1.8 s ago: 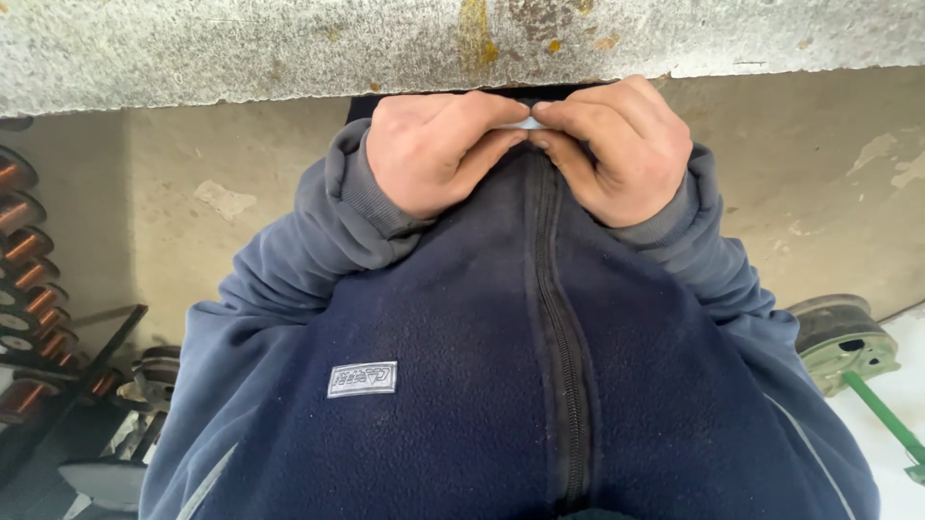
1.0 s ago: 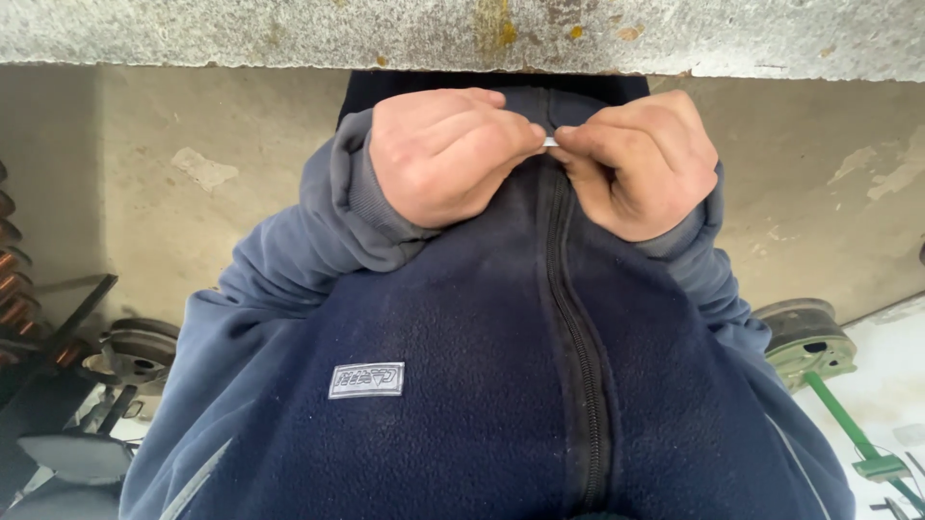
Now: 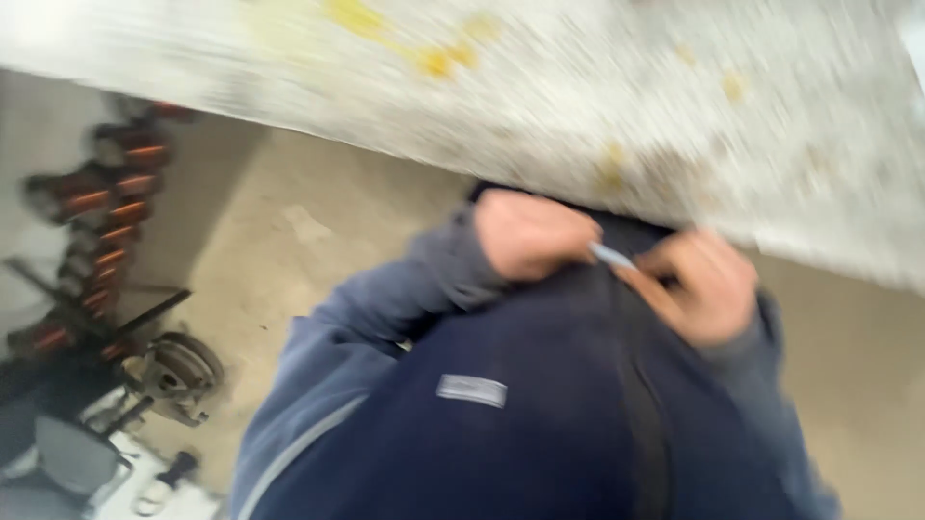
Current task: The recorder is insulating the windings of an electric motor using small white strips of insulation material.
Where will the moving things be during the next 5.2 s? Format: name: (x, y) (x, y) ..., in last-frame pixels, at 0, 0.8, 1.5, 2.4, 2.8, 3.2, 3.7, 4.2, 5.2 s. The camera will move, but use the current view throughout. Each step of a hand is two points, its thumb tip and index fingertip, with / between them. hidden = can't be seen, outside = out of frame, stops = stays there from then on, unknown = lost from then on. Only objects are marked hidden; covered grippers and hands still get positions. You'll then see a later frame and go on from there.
white insulation strip: (610, 256) (573, 236) (566, 231) outside outside outside outside hidden hidden
white insulation strip: hidden hidden hidden hidden (780, 117) (741, 117) (704, 140) (609, 225) (643, 249)
left hand: (575, 253)/(586, 250) (552, 248)/(541, 237) (542, 239)/(549, 228) (354, 1)/outside outside (672, 171)/(714, 122) (646, 193)/(688, 141) (560, 230)/(599, 221) (631, 256)/(644, 233)
right hand: (618, 267)/(643, 266) (582, 240)/(601, 240) (572, 244)/(582, 224) (725, 179)/(836, 127) (708, 194)/(796, 145) (700, 194)/(754, 146) (673, 207)/(748, 144) (671, 232)/(705, 203) (643, 258)/(672, 249)

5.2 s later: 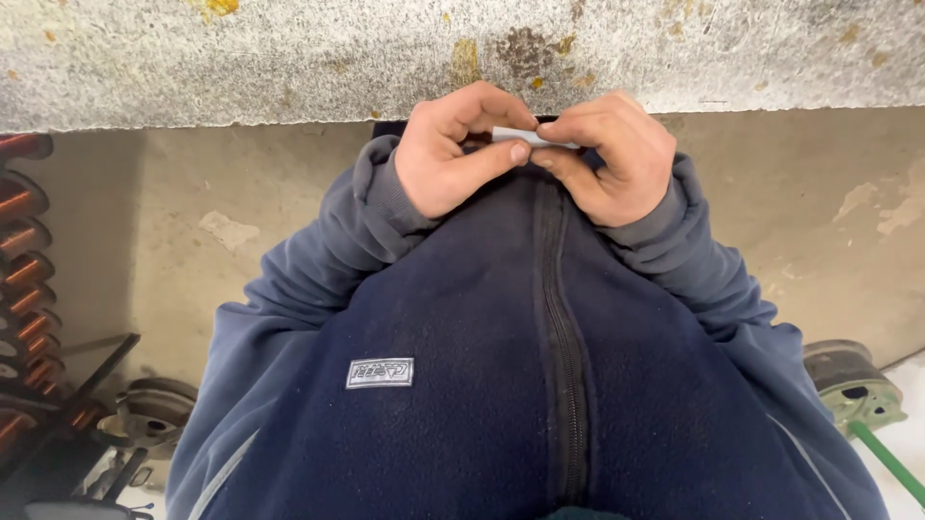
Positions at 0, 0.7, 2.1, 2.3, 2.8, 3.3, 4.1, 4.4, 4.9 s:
white insulation strip: (529, 137) (538, 140) (524, 151) (529, 158) (546, 124) (541, 127) stops
left hand: (519, 149)/(525, 120) (526, 154)/(527, 131) (498, 155)/(509, 136) (496, 158)/(506, 140) (528, 146)/(521, 127) (527, 133)/(530, 108) (521, 140)/(518, 119) (521, 142)/(521, 119) (522, 140)/(524, 126)
right hand: (536, 149)/(557, 126) (543, 140)/(558, 135) (530, 149)/(535, 138) (537, 162)/(547, 152) (538, 134)/(552, 118) (544, 136)/(552, 114) (544, 133)/(556, 116) (541, 135)/(549, 118) (548, 133)/(554, 123)

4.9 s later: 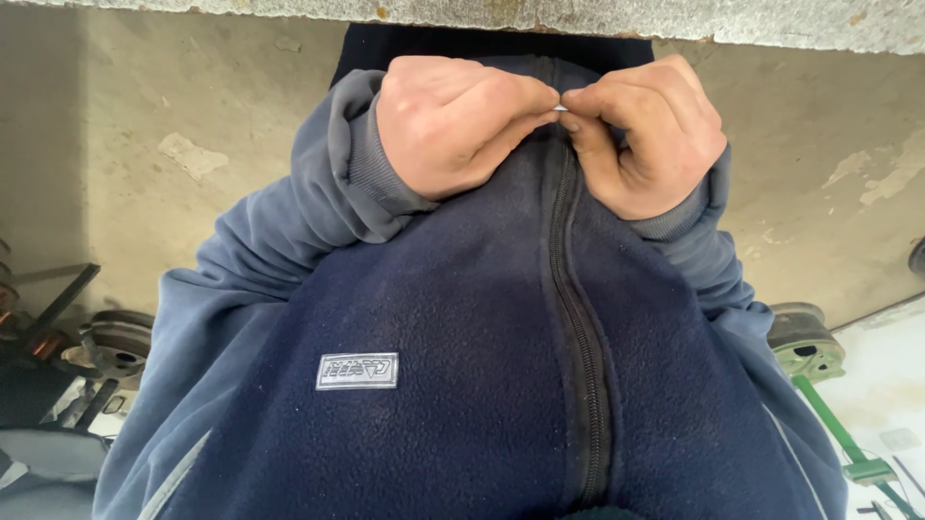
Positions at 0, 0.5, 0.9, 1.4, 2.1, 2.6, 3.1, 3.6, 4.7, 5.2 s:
white insulation strip: (559, 108) (555, 126) (568, 111) (548, 124) hidden hidden hidden hidden hidden hidden
white insulation strip: hidden hidden hidden hidden hidden outside (550, 63) (557, 106) (533, 36) (520, 123)
left hand: (540, 119)/(546, 103) (517, 122)/(527, 115) (532, 127)/(521, 106) (511, 134)/(534, 103) outside outside unknown
right hand: (570, 107)/(582, 99) (551, 121)/(593, 122) (548, 124)/(600, 105) (546, 124)/(566, 109) outside (536, 104)/(551, 24) (599, 81)/(630, 64) (532, 110)/(557, 78) (532, 76)/(533, 49) (639, 86)/(650, 62)

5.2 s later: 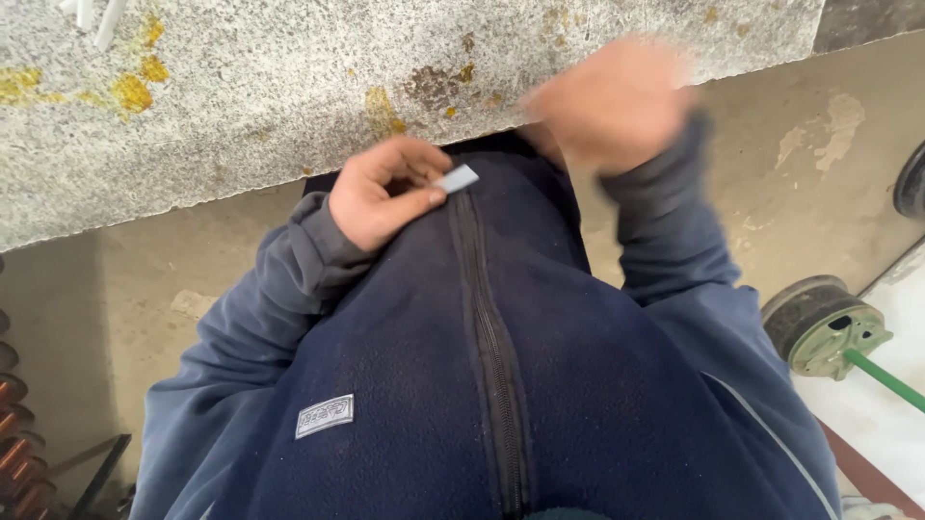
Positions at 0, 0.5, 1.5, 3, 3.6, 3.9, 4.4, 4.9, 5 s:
white insulation strip: (452, 182) (430, 131) (474, 119) (401, 57) (356, 103) (462, 145) (472, 169) (463, 164) (463, 163)
scissors with brown handles: hidden hidden (465, 51) (463, 133) (680, 43) (629, 34) stops
left hand: (435, 191)/(438, 157) (427, 155)/(430, 159) (469, 149)/(480, 151) (409, 81)/(423, 77) (381, 119)/(360, 94) (449, 167)/(447, 126) (452, 182)/(456, 156) (446, 175)/(444, 147) (444, 175)/(440, 145)

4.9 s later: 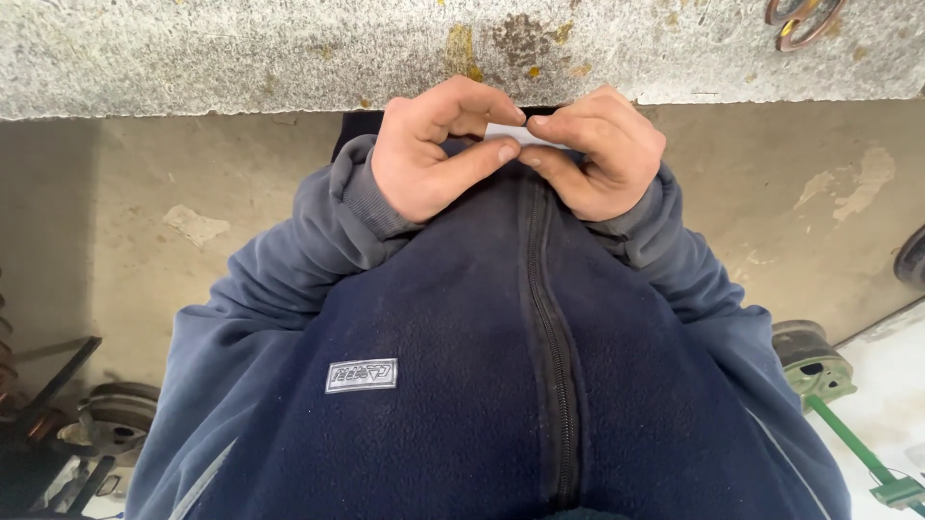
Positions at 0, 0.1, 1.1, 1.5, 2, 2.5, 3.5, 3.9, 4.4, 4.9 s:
white insulation strip: (523, 136) (523, 134) (488, 80) (503, 74) (500, 36) (511, 28) (519, 35) (522, 33) (523, 34) (524, 45)
scissors with brown handles: (807, 19) (807, 19) (774, 30) (795, 31) (682, 99) (484, 144) (485, 150) stops
left hand: (504, 145)/(509, 113) (502, 144)/(505, 109) (478, 102)/(469, 104) (489, 104)/(484, 112) (488, 78)/(484, 73) (497, 60)/(490, 59) (504, 72)/(493, 74) stops
right hand: (521, 147)/(540, 119) (518, 147)/(538, 118) (763, 48)/(780, 38) (784, 41)/(785, 45) (635, 150)/(650, 146) (505, 227)/(519, 156) (502, 221)/(524, 161) stops

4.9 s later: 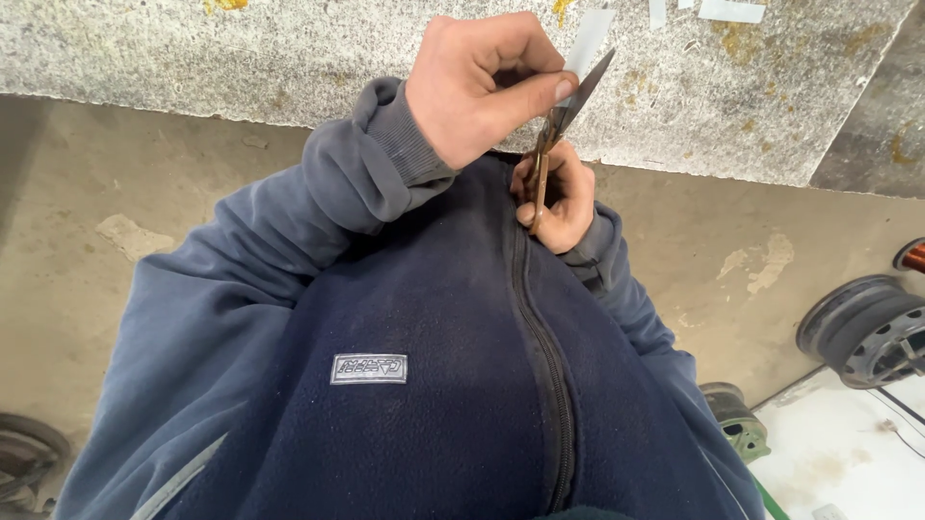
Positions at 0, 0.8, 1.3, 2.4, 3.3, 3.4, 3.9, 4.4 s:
white insulation strip: (584, 53) (580, 60) (589, 85) (692, 176) (588, 142) (588, 137) (594, 139) (588, 131)
scissors with brown handles: (548, 137) (548, 137) (560, 140) (667, 201) (803, 106) (890, 78) stops
left hand: (565, 79)/(548, 82) (562, 91)/(550, 90) (570, 106)/(563, 106) (676, 185)/(659, 185) (564, 143)/(570, 134) (561, 148)/(568, 135) (571, 133)/(576, 120) (573, 138)/(583, 111)
right hand: (524, 215)/(531, 172) (520, 210)/(532, 172) (529, 210)/(536, 173) (571, 240)/(573, 220) (771, 118)/(779, 104) (729, 142)/(751, 106) (571, 151)/(599, 125) (578, 142)/(607, 118)

